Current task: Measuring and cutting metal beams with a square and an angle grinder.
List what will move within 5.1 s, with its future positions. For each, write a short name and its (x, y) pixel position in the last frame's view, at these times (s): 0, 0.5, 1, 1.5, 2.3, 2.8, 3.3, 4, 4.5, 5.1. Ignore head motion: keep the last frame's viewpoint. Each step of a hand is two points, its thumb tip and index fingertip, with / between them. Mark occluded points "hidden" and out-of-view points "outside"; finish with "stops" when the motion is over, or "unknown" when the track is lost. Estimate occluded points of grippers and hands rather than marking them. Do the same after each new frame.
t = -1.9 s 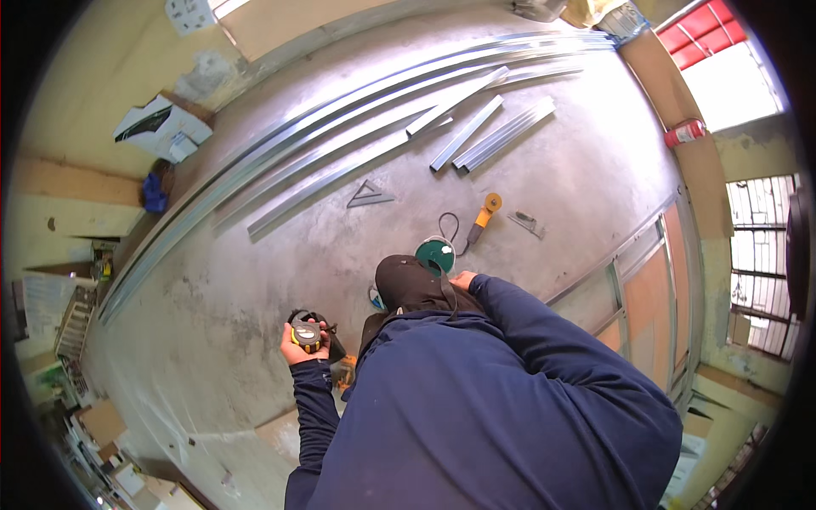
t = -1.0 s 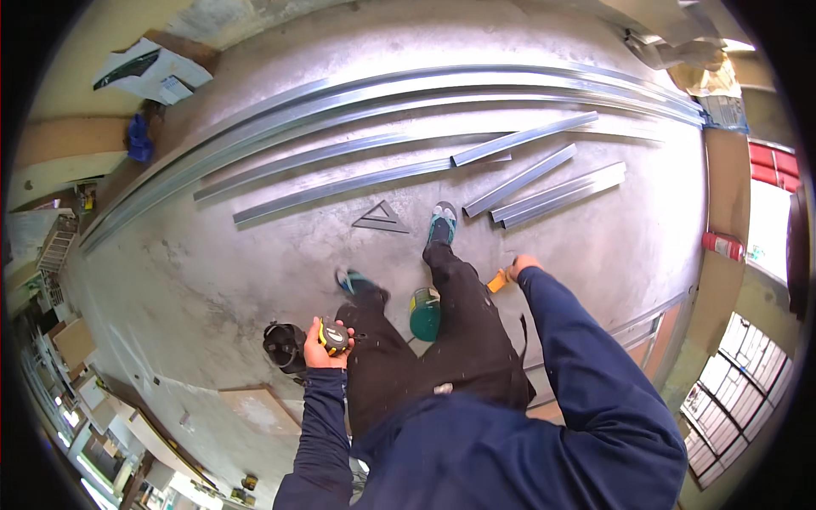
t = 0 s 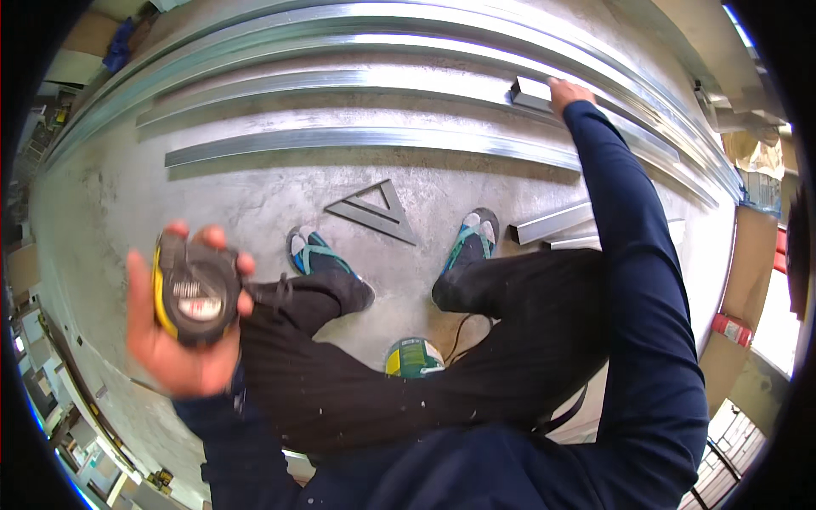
yellow and black tape measure: (196, 288) (305, 186) (337, 165) (584, 115) (521, 119) (541, 122) (543, 111) (425, 42) (464, 46) (471, 72)
short rectangular steel tube: (607, 120) (593, 107) stops
left hand: (129, 257)/(183, 216) (282, 168)/(285, 150) (279, 157)/(290, 148) (158, 118)/(159, 127) (124, 150)/(125, 146) (152, 124)/(155, 119) (167, 119)/(171, 112) (130, 244)/(131, 239) (158, 216)/(162, 211) (175, 216)/(173, 226)
right hand: (556, 99)/(554, 88) (327, 146)/(299, 171) (332, 218)/(310, 155) (546, 67)/(553, 72) (494, 76)/(506, 78) (509, 76)/(517, 81) (524, 81)/(516, 76) (410, 57)/(409, 52) (439, 63)/(447, 63) (476, 88)/(473, 83)

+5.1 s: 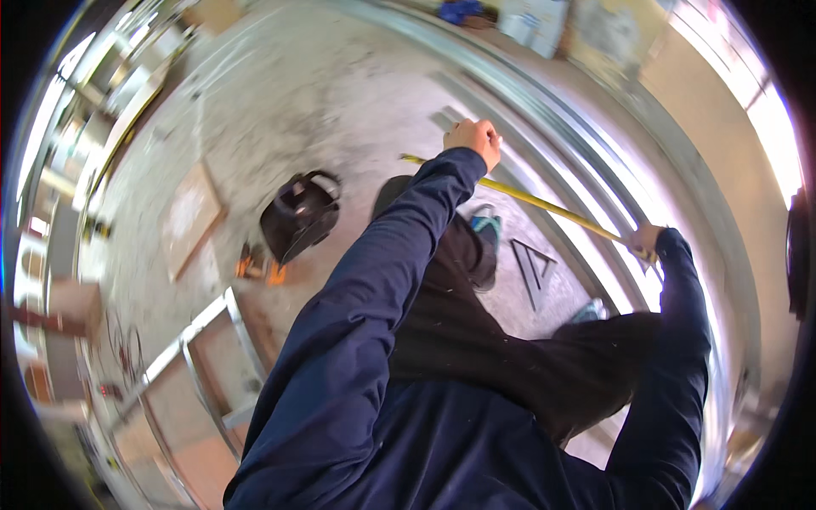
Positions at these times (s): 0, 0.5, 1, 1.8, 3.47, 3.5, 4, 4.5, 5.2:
yellow and black tape measure: (640, 244) (637, 285) (649, 318) (638, 319) (657, 357) (657, 356) (649, 360) (649, 368) (648, 370)
left hand: (497, 138)/(487, 139) (596, 247)/(587, 245) (519, 187)/(515, 186) (524, 190)/(524, 187) (570, 248)/(566, 238) (570, 248)/(566, 238) (569, 248)/(565, 239) (568, 247)/(564, 236) (564, 246)/(558, 236)
right hand: (636, 254)/(636, 251) (629, 282)/(627, 288) (637, 322)/(637, 327) (627, 327)/(629, 327) (647, 370)/(651, 368) (647, 370)/(651, 368) (633, 376)/(647, 371) (553, 300)/(550, 297) (534, 296)/(531, 292)

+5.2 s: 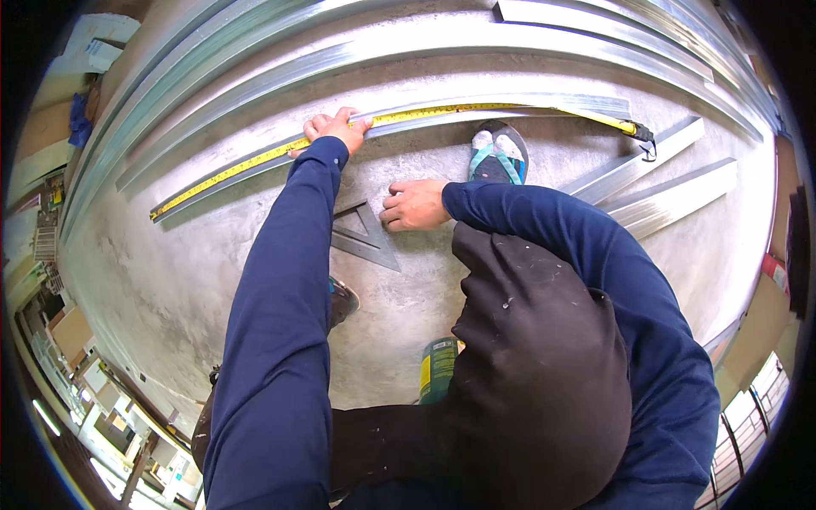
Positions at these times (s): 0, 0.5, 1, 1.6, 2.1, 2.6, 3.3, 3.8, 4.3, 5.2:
yellow and black tape measure: (641, 133) (641, 132) (641, 132) (641, 132) (642, 132) (641, 132) (642, 132) (642, 132) (636, 129) (570, 166)
small yellow pencil: hidden (405, 191) (456, 116) (453, 115) (449, 111) (455, 116) (449, 111) (554, 97) hidden hidden
right hand: (408, 226)/(401, 224) (421, 199)/(416, 194) (461, 118)/(461, 111) (458, 118)/(458, 112) (454, 119)/(457, 116) (460, 119)/(459, 113) (452, 115)/(454, 111) (565, 107)/(555, 93) (618, 133)/(639, 116) (561, 171)/(574, 157)

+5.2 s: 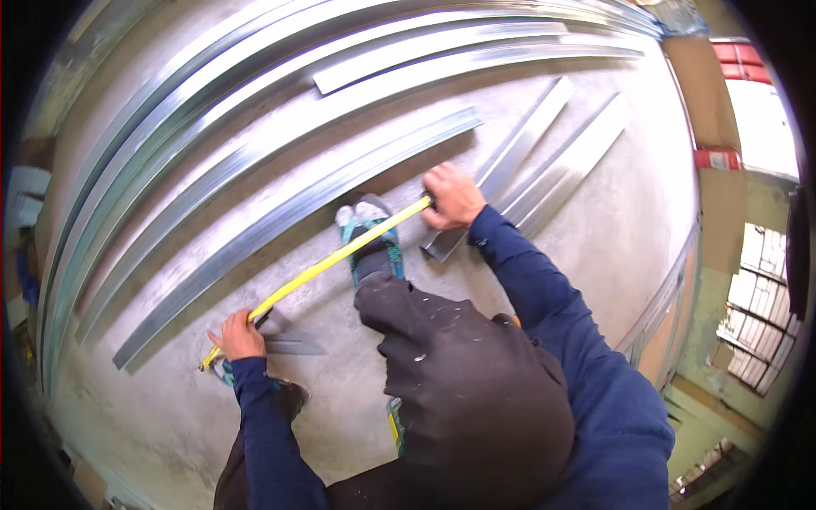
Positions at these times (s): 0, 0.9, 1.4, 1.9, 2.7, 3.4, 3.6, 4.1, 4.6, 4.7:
yellow and black tape measure: (433, 200) (414, 198) (422, 191) stops
gray triangular speed square: (288, 342) (282, 336) (277, 338) (277, 291) (299, 237) stops
small yellow pencil: hidden hidden (331, 209) (368, 194) (315, 213) stops
left hand: (248, 326)/(248, 315) (265, 342)/(246, 323) (248, 331)/(242, 327) (241, 283)/(238, 274) (270, 210)/(265, 208) stops
right hand: (428, 208)/(436, 188) (410, 209)/(421, 192) (343, 242)/(337, 219) (375, 215)/(370, 199) (319, 222)/(317, 208) unknown

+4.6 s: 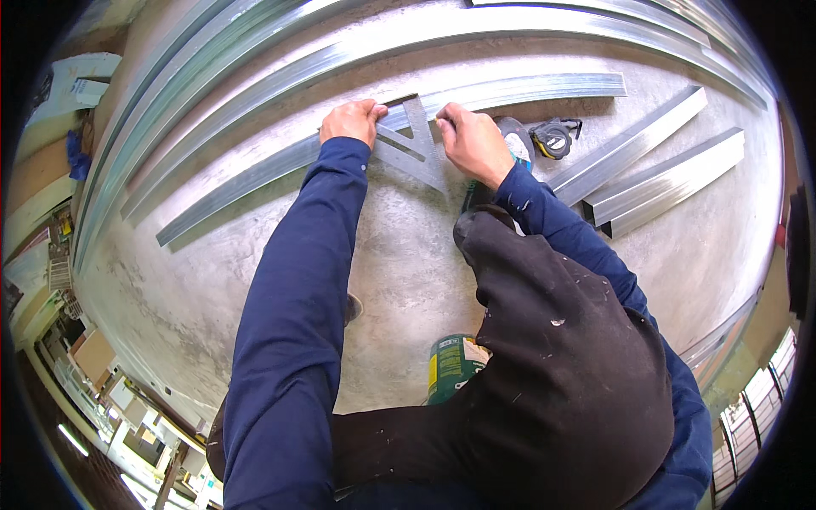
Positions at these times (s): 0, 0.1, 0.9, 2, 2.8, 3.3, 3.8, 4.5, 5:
small yellow pencil: (437, 119) (433, 117) (425, 96) (457, 74) (470, 92) (471, 90) (433, 85) (426, 98) (424, 96)
left hand: (383, 105)/(375, 108) (384, 107)/(375, 109) (382, 106)/(375, 108) (380, 107)/(374, 112) (364, 112)/(368, 103) (373, 140)/(376, 105) (361, 143)/(379, 105) stops
right hand: (442, 123)/(444, 120) (438, 121)/(440, 117) (429, 98)/(430, 96) (461, 107)/(453, 87) (473, 131)/(467, 95) (476, 131)/(468, 96) (434, 82)/(434, 87) (423, 98)/(427, 96) (422, 88)/(427, 85)

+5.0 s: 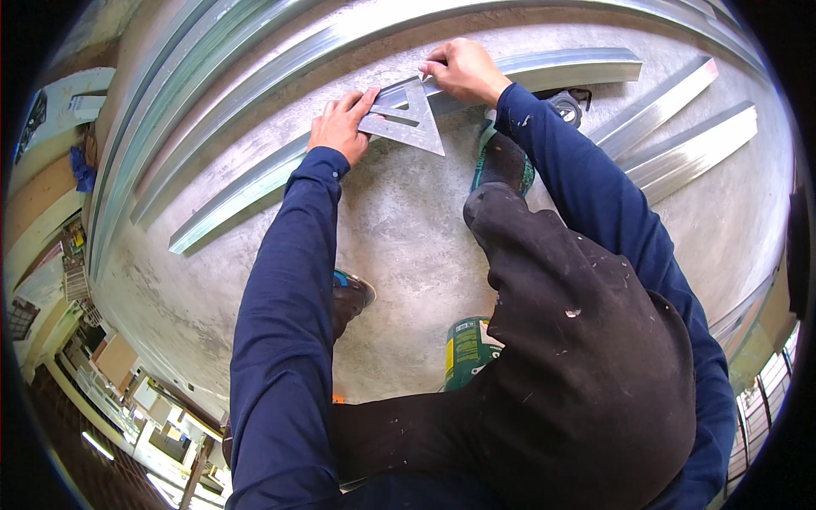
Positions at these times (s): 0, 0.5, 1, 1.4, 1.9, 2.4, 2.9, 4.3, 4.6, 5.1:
small yellow pencil: (423, 74) (425, 76) (421, 75) (431, 86) (445, 61) hidden hidden (424, 82) (424, 81) (418, 75)
right hand: (420, 66)/(426, 62) (422, 72)/(428, 72) (419, 71)/(423, 68) (429, 79)/(431, 79) (448, 56)/(443, 60) (472, 96)/(459, 68) (472, 102)/(461, 75) (421, 82)/(427, 77) (421, 79)/(426, 76) (418, 74)/(426, 72)

